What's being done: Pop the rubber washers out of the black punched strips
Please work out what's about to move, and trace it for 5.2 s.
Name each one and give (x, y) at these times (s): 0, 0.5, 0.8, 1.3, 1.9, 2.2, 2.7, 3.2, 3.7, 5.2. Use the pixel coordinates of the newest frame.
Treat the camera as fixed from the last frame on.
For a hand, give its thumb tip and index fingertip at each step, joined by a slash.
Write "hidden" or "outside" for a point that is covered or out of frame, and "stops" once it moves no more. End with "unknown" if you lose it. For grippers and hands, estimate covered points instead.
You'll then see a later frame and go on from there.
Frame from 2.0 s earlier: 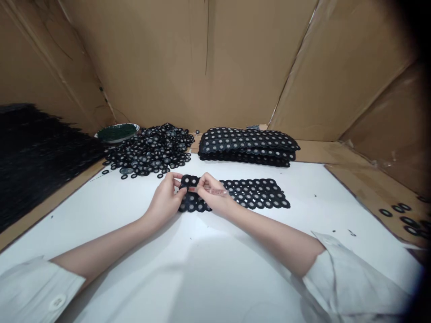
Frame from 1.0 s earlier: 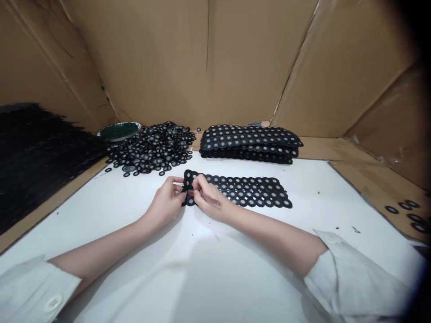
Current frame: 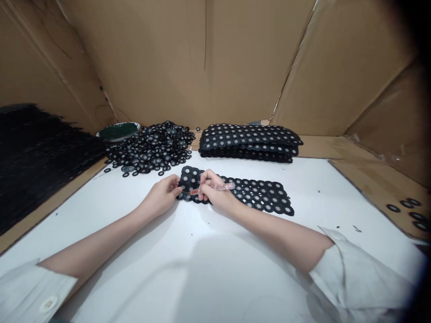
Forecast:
black punched rubber strip: (236, 191) (236, 193) (236, 192) (235, 193) (234, 190) (233, 191) (232, 191) (231, 191) (229, 189) (225, 188)
clear pen-like tool with red tip: (213, 188) (205, 196) (213, 185) (217, 188) (209, 197) (215, 187) (216, 187) (212, 192) (211, 187) (219, 181)
left hand: (183, 189)/(181, 190) (181, 197)/(183, 186) (182, 195)/(183, 187) (185, 195)/(184, 196) (189, 198)/(181, 205) (187, 195)/(184, 198) (188, 197)/(189, 193) (190, 187)/(186, 192) (188, 192)/(183, 194) (188, 185)/(188, 186)
right hand: (203, 189)/(203, 184) (196, 195)/(196, 191) (203, 185)/(205, 182) (207, 187)/(209, 185) (203, 193)/(201, 191) (206, 186)/(207, 181) (207, 184)/(208, 182) (202, 188)/(202, 188) (200, 184)/(202, 183) (209, 179)/(211, 179)

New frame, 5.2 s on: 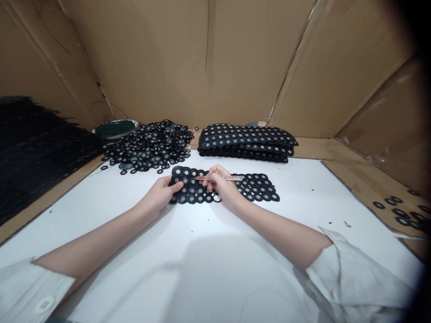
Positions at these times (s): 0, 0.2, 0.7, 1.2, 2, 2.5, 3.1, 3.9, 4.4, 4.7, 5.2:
black punched rubber strip: (224, 186) (225, 186) (222, 188) (222, 190) (222, 189) (218, 188) (219, 188) (218, 187) (216, 185) stops
clear pen-like tool with red tip: (218, 179) (217, 180) (211, 180) (211, 185) (207, 189) (219, 179) (212, 186) (216, 187) (210, 194) (215, 184) (216, 186)
left hand: (188, 182)/(187, 183) (188, 183)/(187, 183) (184, 190)/(187, 176) (184, 181)/(183, 184) (181, 182)/(183, 184) (177, 179)/(177, 186) (188, 183)/(187, 184) (189, 185)/(183, 185) (190, 192)/(183, 182) (187, 188)/(183, 177) (184, 182)/(184, 181)
right hand: (209, 177)/(211, 176) (207, 177)/(208, 177) (203, 180)/(201, 179) (205, 184)/(200, 186) (199, 186)/(197, 186) (208, 178)/(210, 177) (205, 184)/(203, 184) (208, 186)/(206, 184) (203, 191)/(201, 191) (206, 184)/(204, 183) (207, 187)/(206, 186)

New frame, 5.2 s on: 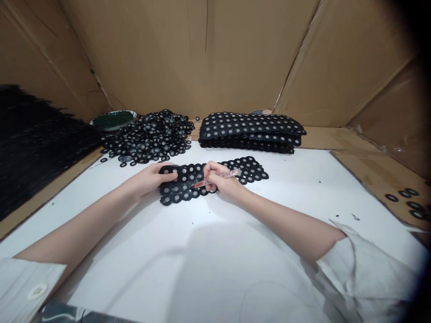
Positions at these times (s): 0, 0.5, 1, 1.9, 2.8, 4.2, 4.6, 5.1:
clear pen-like tool with red tip: (217, 178) (217, 178) (217, 181) (216, 179) (214, 179) (217, 177) (209, 189) (215, 178)
left hand: (183, 174)/(184, 173) (186, 187)/(184, 169) (184, 186)/(183, 172) (183, 180)/(178, 174) (181, 185)/(181, 166) (179, 182)/(180, 174) (183, 190)/(182, 183) (177, 182)/(177, 176)
right hand: (207, 179)/(206, 178) (208, 178)/(207, 176) (208, 179)/(207, 179) (206, 178)/(206, 177) (203, 179)/(203, 178) (210, 176)/(208, 174) (200, 184)/(196, 184) (207, 177)/(204, 176)

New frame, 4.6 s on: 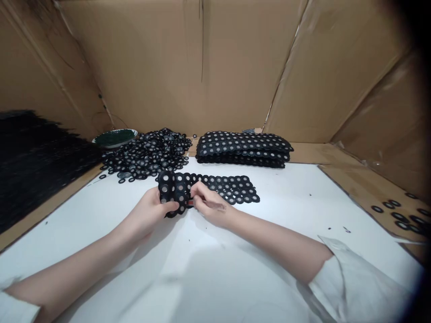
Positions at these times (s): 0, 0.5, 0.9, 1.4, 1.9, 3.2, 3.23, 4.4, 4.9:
black punched rubber strip: (207, 190) (206, 191) (205, 192) (206, 189) (205, 193) (201, 191) (201, 191) (202, 198) (198, 201)
clear pen-like tool with red tip: (206, 205) (212, 193) (211, 193) (203, 199) (210, 190) (196, 189) (196, 188) (199, 197) (215, 179)
left hand: (181, 206)/(180, 199) (175, 198)/(175, 192) (177, 192)/(178, 189) (181, 194)/(178, 192) (177, 194)/(176, 188) (181, 190)/(179, 184) (181, 190)/(179, 185) (176, 192)/(179, 195) (174, 189)/(175, 192)
right hand: (197, 199)/(193, 199) (203, 193)/(201, 191) (203, 189)/(201, 189) (193, 193)/(192, 196) (199, 185)/(199, 192) (186, 188)/(193, 196) (188, 187)/(193, 195) (188, 190)/(190, 195) (206, 176)/(196, 186)

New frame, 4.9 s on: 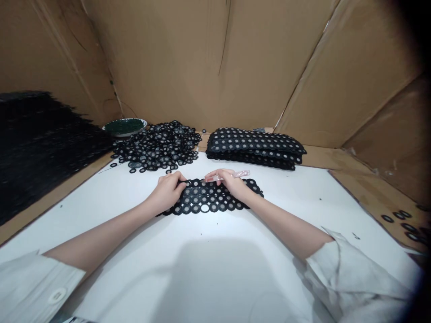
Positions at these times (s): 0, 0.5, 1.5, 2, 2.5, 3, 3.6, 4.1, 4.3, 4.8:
black punched rubber strip: (209, 196) (208, 196) (206, 194) (201, 195) stops
clear pen-like tool with red tip: (228, 176) (214, 196) (218, 200) (220, 192) (216, 197) (208, 204) (214, 197) (214, 199) (212, 200) (208, 203)
left hand: (186, 182)/(187, 185) (194, 185)/(194, 188) (193, 192)/(186, 195) (186, 184)/(185, 185) (186, 196)/(180, 194) (185, 197)/(177, 200) (183, 192)/(180, 191) (181, 205)/(179, 197) (181, 203)/(179, 196) (186, 202)/(184, 186)
right hand: (219, 172)/(208, 181) (204, 187)/(203, 193) (206, 194)/(205, 201) (210, 185)/(213, 201) (204, 190)/(208, 207) (196, 197)/(196, 197) (203, 194)/(203, 209) (201, 196)/(201, 211) (200, 196)/(200, 212) (195, 197)/(200, 205)

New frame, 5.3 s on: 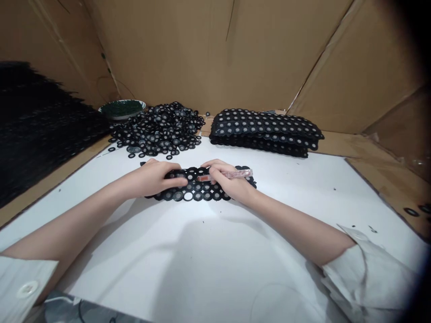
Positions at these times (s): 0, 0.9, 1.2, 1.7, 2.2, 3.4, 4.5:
clear pen-like tool with red tip: (225, 176) (216, 187) (218, 179) (224, 182) (212, 192) (210, 194) (221, 181)
left hand: (187, 181)/(180, 182) (191, 169)/(192, 172) (190, 168)/(190, 171) (190, 169)/(189, 170) (191, 184)/(183, 186) (185, 186)/(185, 171) (192, 172)/(191, 172)
right hand: (211, 169)/(207, 183) (204, 176)/(203, 182) (205, 170)/(210, 181) (210, 174)/(214, 189) (200, 182)/(201, 187) (198, 184)/(199, 189) (209, 169)/(201, 177)

